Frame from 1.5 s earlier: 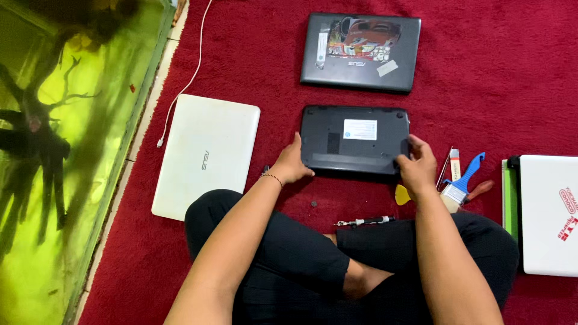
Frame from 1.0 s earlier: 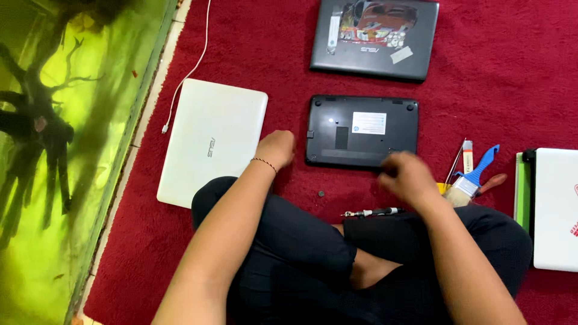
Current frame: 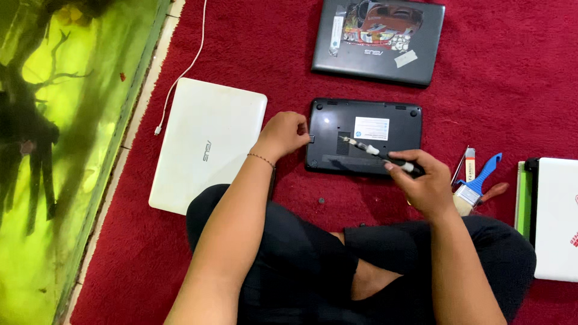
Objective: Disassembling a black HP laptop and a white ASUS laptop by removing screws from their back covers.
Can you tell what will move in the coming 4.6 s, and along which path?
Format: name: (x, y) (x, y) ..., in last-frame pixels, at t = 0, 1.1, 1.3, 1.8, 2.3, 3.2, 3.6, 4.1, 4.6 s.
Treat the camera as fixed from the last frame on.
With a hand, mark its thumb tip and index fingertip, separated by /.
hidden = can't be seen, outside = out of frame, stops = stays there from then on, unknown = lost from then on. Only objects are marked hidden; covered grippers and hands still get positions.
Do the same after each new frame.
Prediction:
black and white screwdriver: (384, 155) (398, 158) (398, 160) (388, 161) (331, 159) (317, 158) (317, 153) (317, 146) (317, 146)
left hand: (306, 136)/(304, 135) (347, 146)/(342, 131) (347, 151)/(344, 136) (338, 159)/(341, 132) (313, 163)/(304, 151) (304, 145)/(308, 136) (325, 178)/(330, 127) (324, 161)/(330, 117) (331, 161)/(335, 119)
right hand: (389, 166)/(393, 156) (409, 157)/(420, 158) (409, 159)/(420, 160) (396, 162)/(405, 156) (338, 156)/(342, 152) (317, 155)/(328, 147) (318, 153)/(326, 140) (317, 152)/(330, 141) (322, 150)/(331, 143)

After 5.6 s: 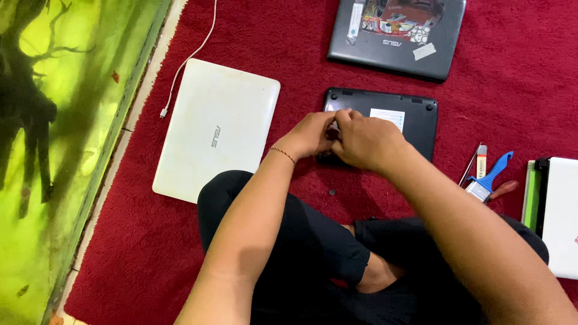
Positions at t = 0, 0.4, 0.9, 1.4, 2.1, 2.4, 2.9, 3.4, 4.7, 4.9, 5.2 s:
black and white screwdriver: (332, 134) (329, 140) hidden hidden (418, 147) (437, 156) (441, 157) (439, 160) (458, 166) stops
left hand: (342, 149)/(348, 122) (327, 142)/(340, 118) (296, 122)/(302, 121) (310, 115)/(309, 116) (361, 127)/(360, 115) (373, 143)/(367, 135) (375, 145)/(370, 136) (380, 149)/(374, 141) (359, 174)/(374, 159) stops
right hand: (334, 138)/(346, 118) (338, 134)/(348, 131) (332, 144)/(344, 136) (335, 139)/(342, 132) (421, 148)/(436, 145) (445, 155)/(464, 159) (447, 156)/(465, 161) (444, 161)/(465, 162) (458, 171)/(471, 164) (455, 169)/(468, 164) (450, 173)/(462, 162)

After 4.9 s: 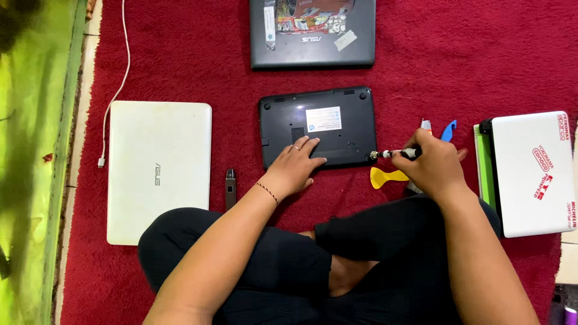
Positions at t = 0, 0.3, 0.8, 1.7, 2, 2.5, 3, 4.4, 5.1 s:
black and white screwdriver: (398, 153) (394, 155) (386, 154) (372, 148) (372, 149) (373, 146) (371, 142) (381, 154) (340, 184)
left hand: (309, 181)/(320, 161) (311, 182)/(322, 162) (344, 171)/(348, 148) (389, 165)/(393, 110) (384, 165)/(387, 108) (387, 165)/(390, 104) (386, 152)/(388, 106) (304, 173)/(301, 156) (289, 191)/(290, 192)
right hand: (397, 158)/(408, 150) (392, 163)/(401, 150) (383, 161)/(396, 145) (385, 150)/(394, 132) (387, 146)/(395, 136) (384, 143)/(394, 137) (383, 145)/(397, 136) (393, 150)/(410, 151) (340, 205)/(341, 195)

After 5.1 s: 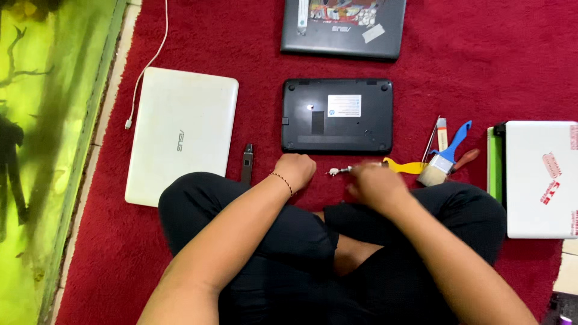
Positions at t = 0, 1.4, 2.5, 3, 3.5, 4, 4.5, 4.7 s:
left hand: (302, 172)/(303, 174) (290, 147)/(288, 148) (290, 149)/(289, 146) (289, 147)/(279, 132) (289, 148)/(278, 124) stops
right hand: (352, 187)/(353, 178) (380, 145)/(379, 140) (388, 141)/(387, 137) (385, 149)/(384, 145) (384, 150)/(382, 146) (383, 149)/(394, 140) (383, 147)/(395, 138) (379, 147)/(393, 138)

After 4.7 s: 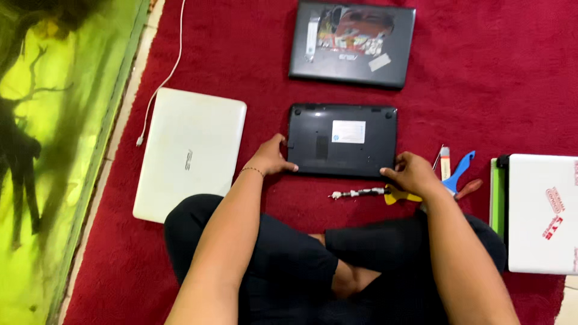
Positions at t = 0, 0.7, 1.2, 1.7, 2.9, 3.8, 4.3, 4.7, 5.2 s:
black HP laptop: (341, 140) (355, 123) (342, 141) (360, 54) (360, 42) stops
white ASUS laptop: (190, 158) (190, 158) (190, 158) (190, 158) (203, 147) (238, 83) (357, 118) (336, 125) (340, 62)
left hand: (297, 171)/(285, 146) (274, 107)/(286, 107) (298, 147)/(292, 131) (303, 67)/(292, 48) (187, 215)/(170, 217) (178, 143)/(144, 126) (241, 113)/(257, 90) (245, 108)/(256, 99) (287, 69)/(283, 79)
right hand: (383, 173)/(397, 163) (411, 142)/(418, 119) (381, 154)/(393, 142) (404, 73)/(423, 53) (236, 106)/(238, 75) (322, 71)/(332, 66) (449, 95)/(452, 74) (398, 128)/(407, 114) (443, 158)/(396, 130)

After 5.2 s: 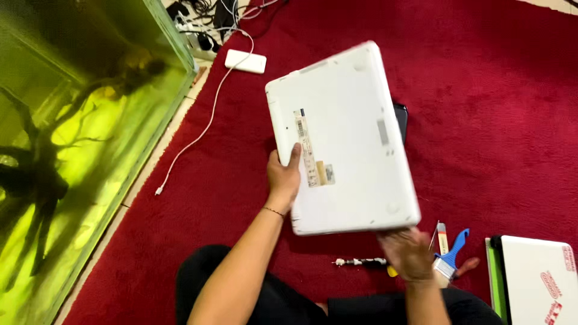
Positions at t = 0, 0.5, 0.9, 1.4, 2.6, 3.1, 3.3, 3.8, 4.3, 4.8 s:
white ASUS laptop: (341, 144) (344, 205) (344, 199) (341, 209) (343, 217) stops
black and white screwdriver: (361, 263) (361, 263) (361, 263) (361, 263) (403, 215) (341, 184) (314, 165) (306, 160) (293, 165) hidden
left hand: (297, 145)/(293, 152) (351, 171)/(346, 162) (363, 172)/(358, 162) (347, 181)/(348, 174) (290, 203)/(284, 189) (295, 184)/(289, 166) (291, 179)/(291, 168) (290, 177)/(291, 168) (284, 171)/(288, 157) (289, 162)/(292, 165)
right hand: (430, 232)/(388, 202) (437, 221)/(427, 220) (405, 209)/(402, 218) (398, 228)/(410, 223) (388, 232)/(402, 232) (347, 196)/(347, 183) (317, 167)/(319, 159) (307, 161)/(311, 157) (299, 160)/(306, 159) (284, 154)/(295, 148)

